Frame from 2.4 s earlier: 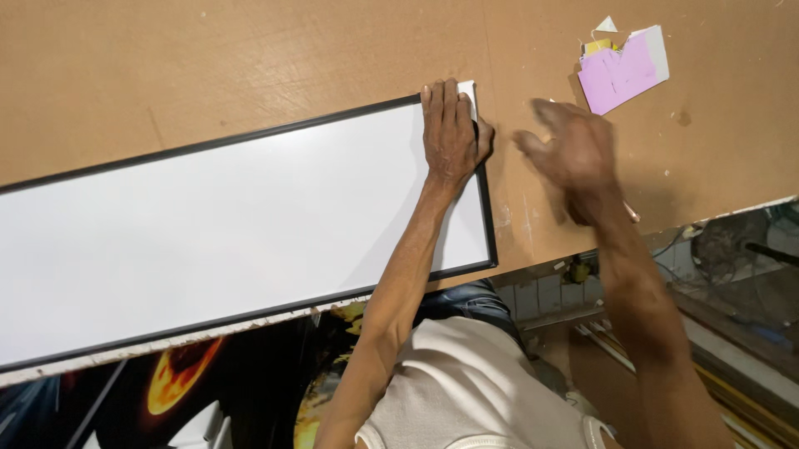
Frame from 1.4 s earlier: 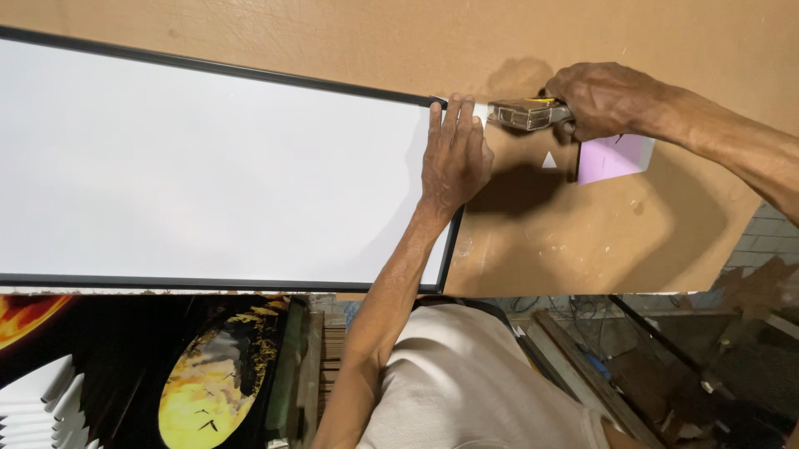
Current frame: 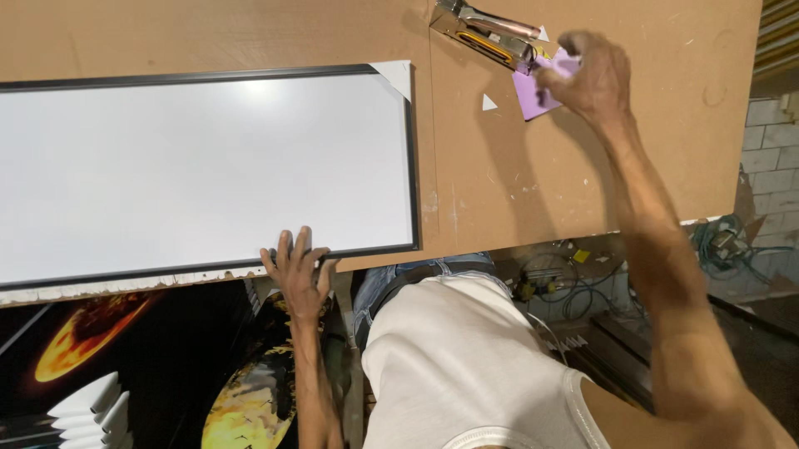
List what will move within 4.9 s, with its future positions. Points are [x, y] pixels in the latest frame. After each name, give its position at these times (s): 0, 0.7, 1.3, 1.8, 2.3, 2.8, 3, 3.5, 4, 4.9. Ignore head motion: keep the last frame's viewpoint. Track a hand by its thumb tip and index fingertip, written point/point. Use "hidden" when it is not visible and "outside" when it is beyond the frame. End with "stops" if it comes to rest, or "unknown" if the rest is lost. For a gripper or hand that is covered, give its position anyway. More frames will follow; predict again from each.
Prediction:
black-framed picture with white back: [156, 177] [141, 158] [175, 171] stops
pink and white paper corner protector: [539, 90] [545, 81] [436, 240] [424, 242] [407, 227] [407, 225] [408, 225] [407, 226] [406, 227] [402, 219]
left hand: [339, 259]/[328, 250] [318, 230]/[311, 226] [437, 256]/[432, 240] [416, 277]/[413, 257] [389, 254]/[385, 238] [388, 247]/[383, 232] [388, 247]/[383, 232] [388, 248]/[385, 232] [390, 248]/[384, 234] [392, 226]/[390, 227]
right hand: [537, 80]/[561, 46] [535, 93]/[539, 101] [464, 233]/[465, 217] [451, 224]/[453, 220] [427, 213]/[425, 205] [422, 203]/[422, 196] [423, 203]/[423, 196] [423, 205]/[422, 197] [422, 207]/[417, 194] [402, 211]/[410, 208]

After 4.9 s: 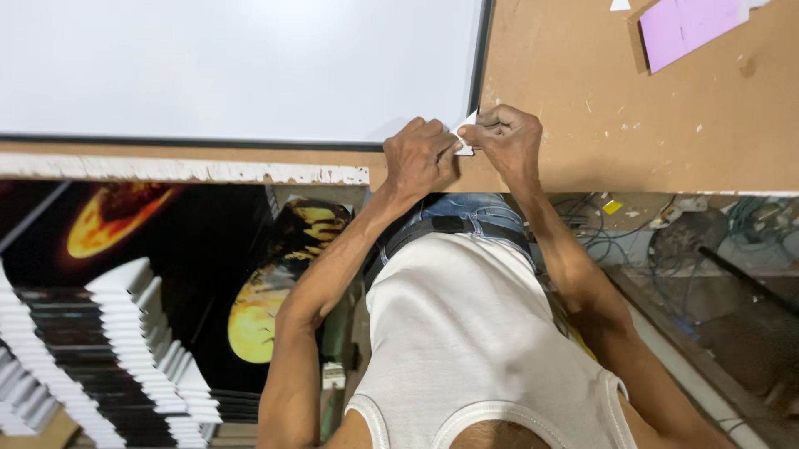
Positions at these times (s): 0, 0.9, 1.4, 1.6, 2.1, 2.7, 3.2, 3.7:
black-framed picture with white back: [212, 56] [212, 56] [212, 56] [212, 56] [212, 56] [212, 56] [156, 18] [135, 65]
metal staple gun with yellow grip: hidden hidden hidden [541, 164] [503, 187] [538, 174] [585, 130] [585, 130]
pink and white paper corner protector: [464, 137] [462, 149] [468, 157] [473, 158] [475, 161] [482, 150] [496, 149] [496, 149]
left hand: [454, 144]/[452, 145] [440, 158]/[450, 158] [442, 166]/[451, 165] [446, 165]/[456, 166] [448, 165]/[462, 166] [453, 160]/[470, 156] [441, 155]/[435, 141] [202, 160]/[208, 147]
right hand: [467, 128]/[475, 125] [570, 85]/[577, 68] unknown

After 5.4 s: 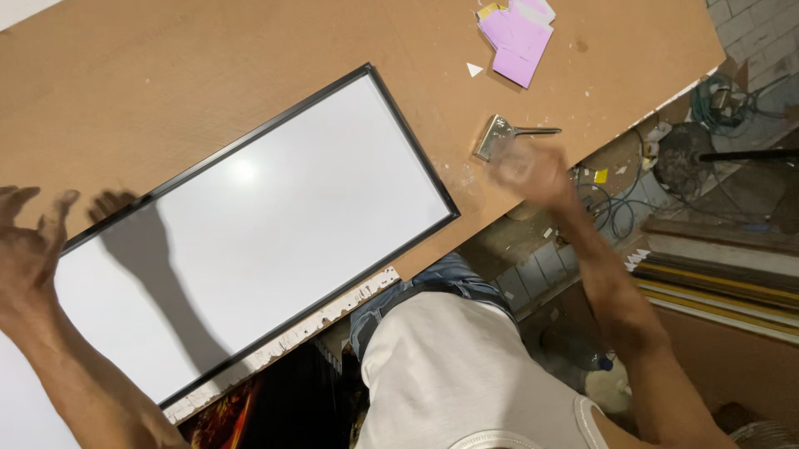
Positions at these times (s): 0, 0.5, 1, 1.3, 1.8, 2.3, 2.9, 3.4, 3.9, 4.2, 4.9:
metal staple gun with yellow grip: [502, 140] [502, 140] [502, 140] [502, 140] [502, 140] [502, 140] [502, 140] [511, 149] [503, 169] [501, 132] [394, 32]
pink and white paper corner protector: [519, 47] [517, 55] [405, 92] [373, 40] [372, 72] [370, 82] [368, 75] [367, 69] stops
left hand: [90, 198]/[55, 201] [315, 179]/[310, 181] [379, 95]/[379, 99] [352, 25]/[344, 35] [354, 81]/[347, 85] [369, 106]/[362, 86] [400, 117]/[366, 89] [388, 93]/[368, 77] [386, 89]/[370, 76] [391, 84]/[376, 74] [392, 87]/[381, 78]
right hand: [491, 177]/[501, 155] [530, 72]/[529, 73] [435, 93]/[442, 62] [399, 49]/[402, 37] [391, 97]/[391, 90] [387, 104]/[388, 102] [394, 92]/[382, 91] [523, 151]/[519, 120] [526, 183]/[526, 168] [527, 153]/[518, 136] [452, 28]/[433, 22]

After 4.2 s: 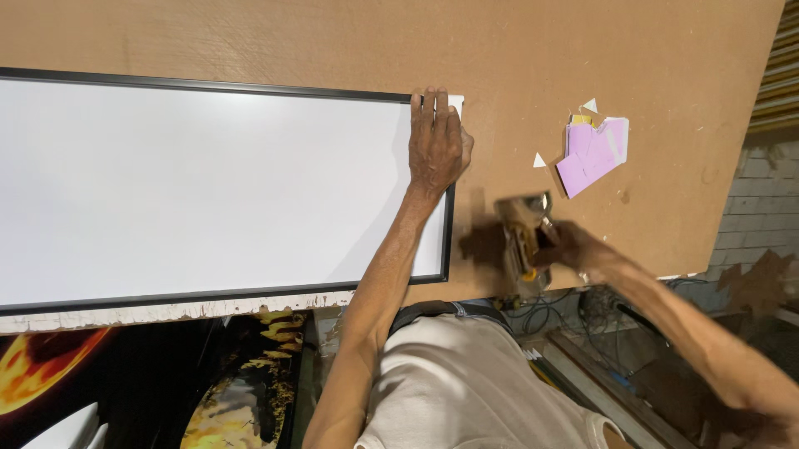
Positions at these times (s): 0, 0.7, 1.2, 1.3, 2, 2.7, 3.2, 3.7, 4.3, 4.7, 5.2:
metal staple gun with yellow grip: [526, 241] [501, 102] [493, 102] [491, 101] [547, 158] stops
pink and white paper corner protector: [591, 158] [591, 158] [591, 158] [591, 158] [580, 156] [525, 285] [470, 292] [440, 271] stops
left hand: [456, 126]/[450, 109] [458, 133]/[454, 119] [458, 133]/[454, 120] [456, 136]/[452, 118] [407, 210]/[407, 201] [495, 299]/[497, 285] [447, 332]/[450, 318] [417, 296]/[415, 283] [410, 284]/[409, 275] stops
right hand: [530, 263]/[529, 241] [539, 118]/[526, 99] [516, 113]/[518, 101] [512, 112]/[515, 101] [555, 188]/[580, 176] [560, 292]/[557, 283] [491, 285]/[486, 272] [461, 254]/[457, 250] [453, 247]/[449, 239] stops

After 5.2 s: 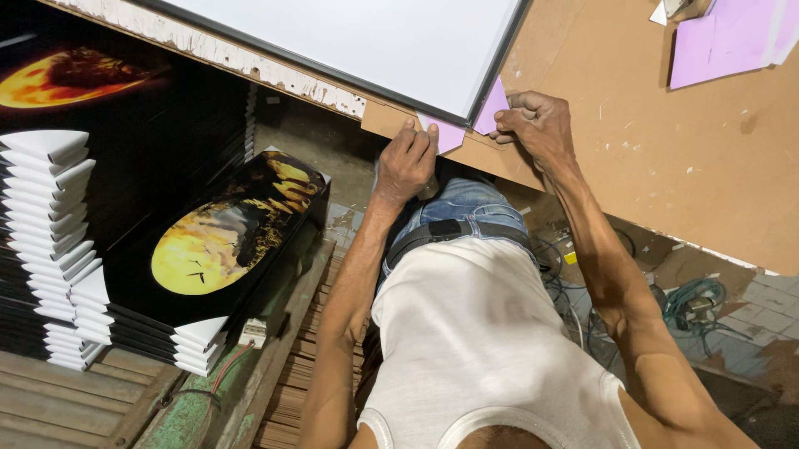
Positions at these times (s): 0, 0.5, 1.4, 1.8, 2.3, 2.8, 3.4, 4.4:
metal staple gun with yellow grip: [684, 7] [684, 7] hidden hidden hidden [642, 0] [482, 169] [574, 94]
pink and white paper corner protector: [468, 127] [470, 128] [466, 118] [471, 124] [468, 137] [464, 148] [471, 166] [90, 448]
left hand: [430, 136]/[434, 124] [437, 144]/[441, 123] [457, 122]/[453, 120] [456, 127]/[459, 120] [441, 138]/[457, 138] [437, 142]/[448, 143] [442, 143]/[459, 152] [443, 138]/[459, 130]
right hand: [498, 113]/[496, 106] [500, 133]/[493, 100] [471, 112]/[479, 106] [466, 137]/[477, 125] [543, 116]/[550, 102] [627, 94]/[627, 76] [479, 231]/[494, 194] [575, 152]/[609, 143]

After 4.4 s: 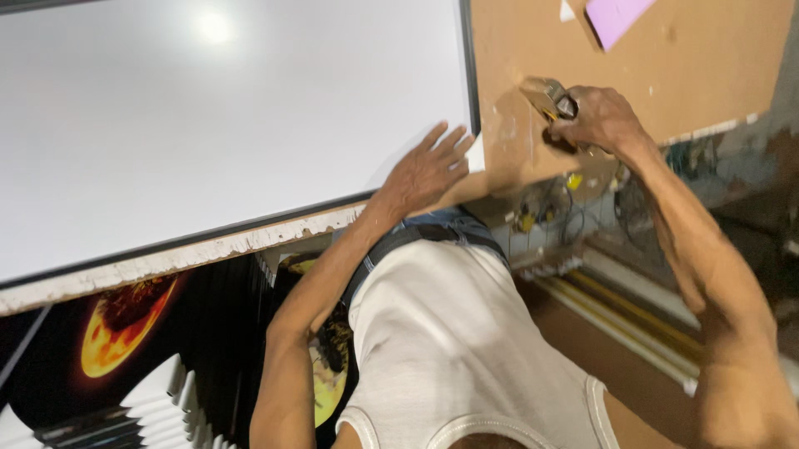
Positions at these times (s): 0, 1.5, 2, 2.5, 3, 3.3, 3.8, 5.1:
black-framed picture with white back: [206, 106] [361, 360] [283, 346] [303, 396] outside outside outside [298, 390]
metal staple gun with yellow grip: [558, 106] [562, 122] stops
left hand: [451, 176]/[460, 163] [520, 248]/[517, 250] [382, 344]/[376, 352] [419, 341]/[421, 340] [396, 351]/[398, 350] [358, 381]/[357, 387] [324, 400]/[323, 388] [271, 223]/[256, 210]

